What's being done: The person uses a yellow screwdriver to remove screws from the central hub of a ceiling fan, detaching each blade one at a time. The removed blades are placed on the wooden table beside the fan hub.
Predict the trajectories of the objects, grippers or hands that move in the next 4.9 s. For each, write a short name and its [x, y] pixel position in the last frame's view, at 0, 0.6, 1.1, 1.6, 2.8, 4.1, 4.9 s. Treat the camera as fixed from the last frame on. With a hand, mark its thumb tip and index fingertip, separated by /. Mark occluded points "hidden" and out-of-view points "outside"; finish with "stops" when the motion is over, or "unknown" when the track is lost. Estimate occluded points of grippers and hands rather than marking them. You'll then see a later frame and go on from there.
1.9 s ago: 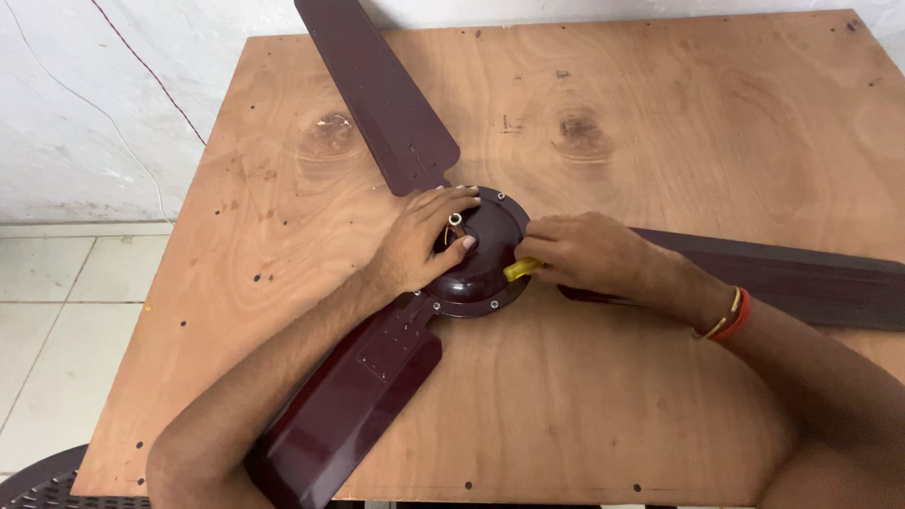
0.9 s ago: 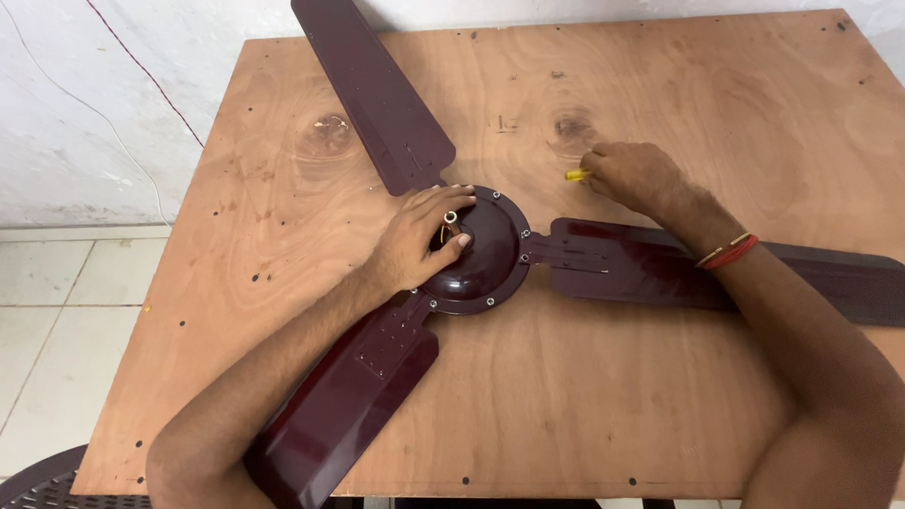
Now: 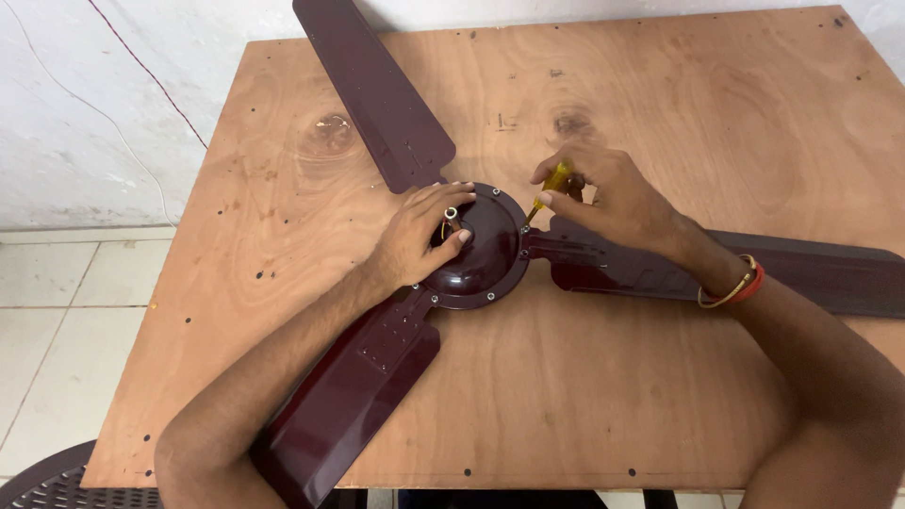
yellow screwdriver: [549, 189] [546, 195] [539, 199] [537, 203] [528, 196] stops
right hand: [542, 195]/[540, 179] [538, 204]/[536, 184] [532, 210]/[529, 171] [538, 195]/[527, 152] [521, 206]/[524, 168] [530, 186]/[524, 153] [534, 196]/[532, 165]

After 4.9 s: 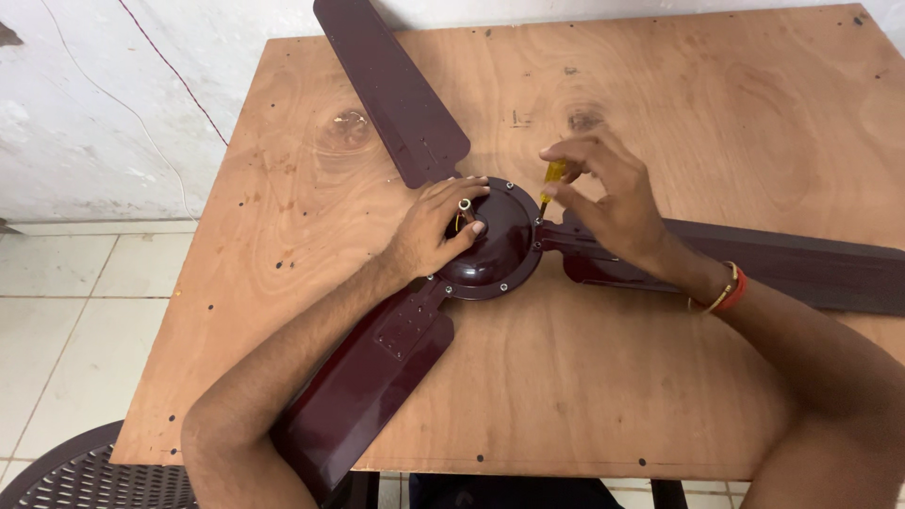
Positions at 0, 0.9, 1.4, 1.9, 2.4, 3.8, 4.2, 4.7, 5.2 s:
left hand: [477, 228]/[483, 191] [478, 229]/[484, 192] [480, 229]/[480, 179] [513, 190]/[515, 127] [557, 179]/[556, 158] [561, 193]/[548, 167] [561, 185]/[551, 162] [555, 184]/[555, 154] [560, 184]/[561, 163]
right hand: [552, 186]/[550, 155] [551, 182]/[555, 150] [545, 196]/[545, 162] [544, 196]/[546, 170] [544, 201]/[546, 181] [548, 198]/[550, 188] [549, 197]/[553, 190] [549, 193]/[551, 194] [550, 194]/[545, 192]

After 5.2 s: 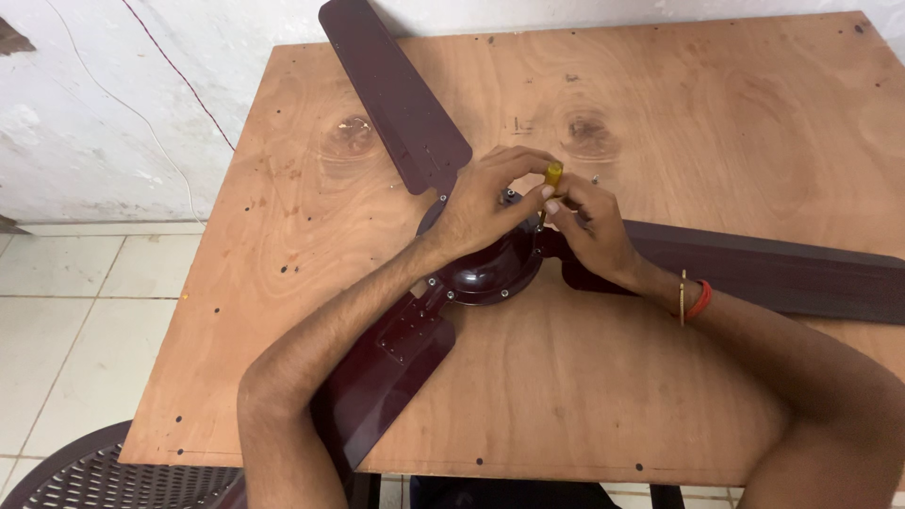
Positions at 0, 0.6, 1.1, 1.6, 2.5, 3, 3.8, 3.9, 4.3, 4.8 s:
yellow screwdriver: [550, 185] [549, 184] [530, 162] [527, 163] [520, 154] stops
maroon fan blade: [737, 267] [737, 267] [737, 267] [737, 267] [737, 267] [737, 267] [737, 267] [690, 253] [727, 229] [768, 214]
small metal screw: [540, 228] [538, 226] hidden hidden hidden hidden [608, 171] stops
left hand: [554, 193]/[556, 172] [553, 196]/[541, 170] [531, 162]/[522, 145] [531, 159]/[520, 143] [518, 148]/[514, 134] [527, 147]/[523, 128] stops
right hand: [546, 201]/[541, 199] [544, 206]/[540, 190] [533, 213]/[535, 198] [533, 238]/[539, 223] [613, 164]/[606, 158] [609, 171]/[605, 157] [678, 328]/[632, 214] [679, 327]/[636, 215] [691, 273]/[656, 179] [696, 151]/[752, 101]

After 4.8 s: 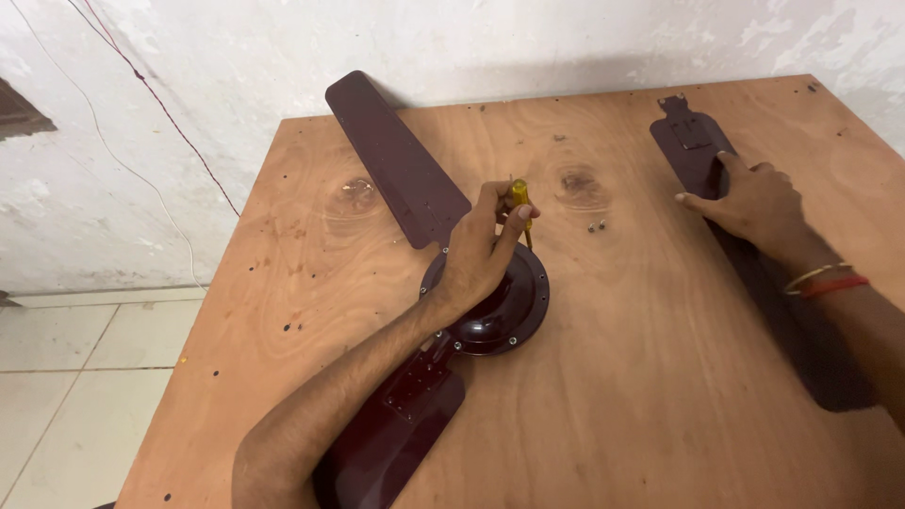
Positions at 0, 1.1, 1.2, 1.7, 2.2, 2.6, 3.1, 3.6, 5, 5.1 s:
yellow screwdriver: [523, 209] [528, 207] [528, 207] [529, 208] [533, 208] [519, 292] [443, 317] [446, 314] [446, 325] [446, 325]
maroon fan blade: [756, 262] [737, 253] [736, 255] [732, 257] [749, 263] stops
left hand: [525, 206]/[519, 192] [530, 206]/[523, 193] [532, 205]/[525, 191] [536, 206]/[523, 193] [542, 210]/[531, 195] [534, 255]/[534, 241] [435, 320]/[445, 305] [442, 325]/[443, 304] [430, 311]/[431, 295] [432, 316]/[428, 302]
right hand: [680, 204]/[725, 158] [670, 196]/[715, 167] [670, 195]/[715, 167] [662, 187]/[700, 170] [539, 219]/[529, 189] [522, 305]/[512, 291] [456, 338]/[448, 319] [458, 334]/[451, 320] [449, 341]/[439, 332] [451, 340]/[441, 337]

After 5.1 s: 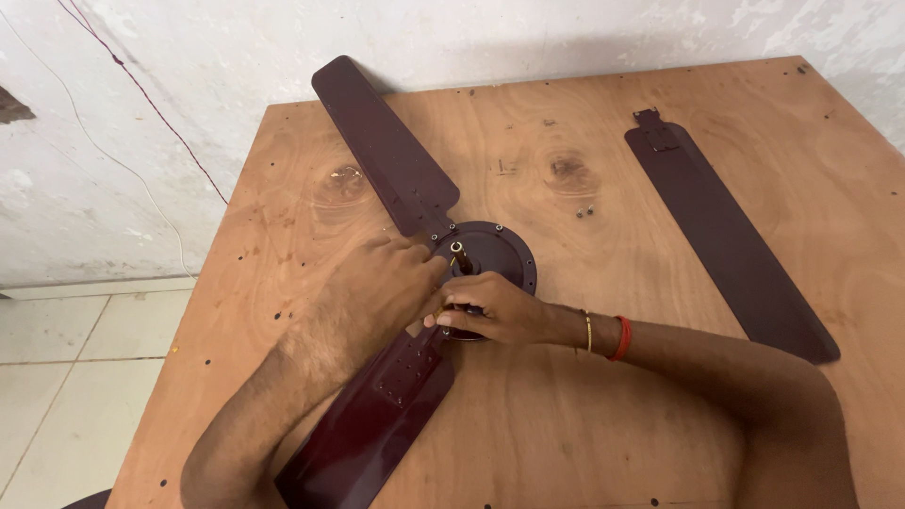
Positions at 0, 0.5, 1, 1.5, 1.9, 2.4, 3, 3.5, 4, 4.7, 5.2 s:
left hand: [422, 298]/[419, 285] [439, 293]/[409, 299] [423, 290]/[426, 278] [398, 290]/[412, 273] [410, 312]/[416, 276] [410, 319]/[429, 273] [404, 325]/[414, 278] [426, 296]/[414, 287] [416, 298]/[424, 282] [408, 324]/[408, 281] [428, 298]/[431, 270]
right hand: [441, 322]/[432, 320] [438, 323]/[440, 315] [440, 317]/[431, 313] [436, 336]/[442, 298] [433, 331]/[454, 300] [442, 320]/[436, 313] [439, 326]/[448, 307] [435, 332]/[441, 312] [438, 323]/[433, 315] [437, 321]/[436, 305] [437, 327]/[441, 309]

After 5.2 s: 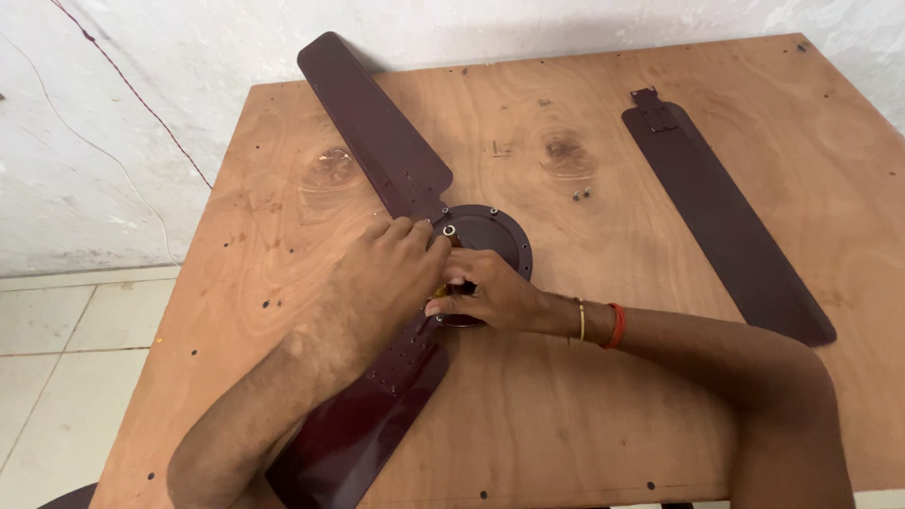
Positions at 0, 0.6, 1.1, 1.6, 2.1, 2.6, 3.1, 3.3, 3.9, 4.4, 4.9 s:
yellow screwdriver: [441, 291] [439, 295] [431, 295] [429, 278] [429, 291] [427, 292] stops
left hand: [420, 283]/[423, 254] [434, 303]/[430, 269] [433, 278]/[392, 286] [429, 286]/[399, 268] [392, 288]/[413, 264] [399, 280]/[405, 269] [390, 282]/[400, 271] [393, 283]/[395, 275] [387, 285]/[392, 275] [410, 284]/[398, 276] [389, 291]/[391, 277]

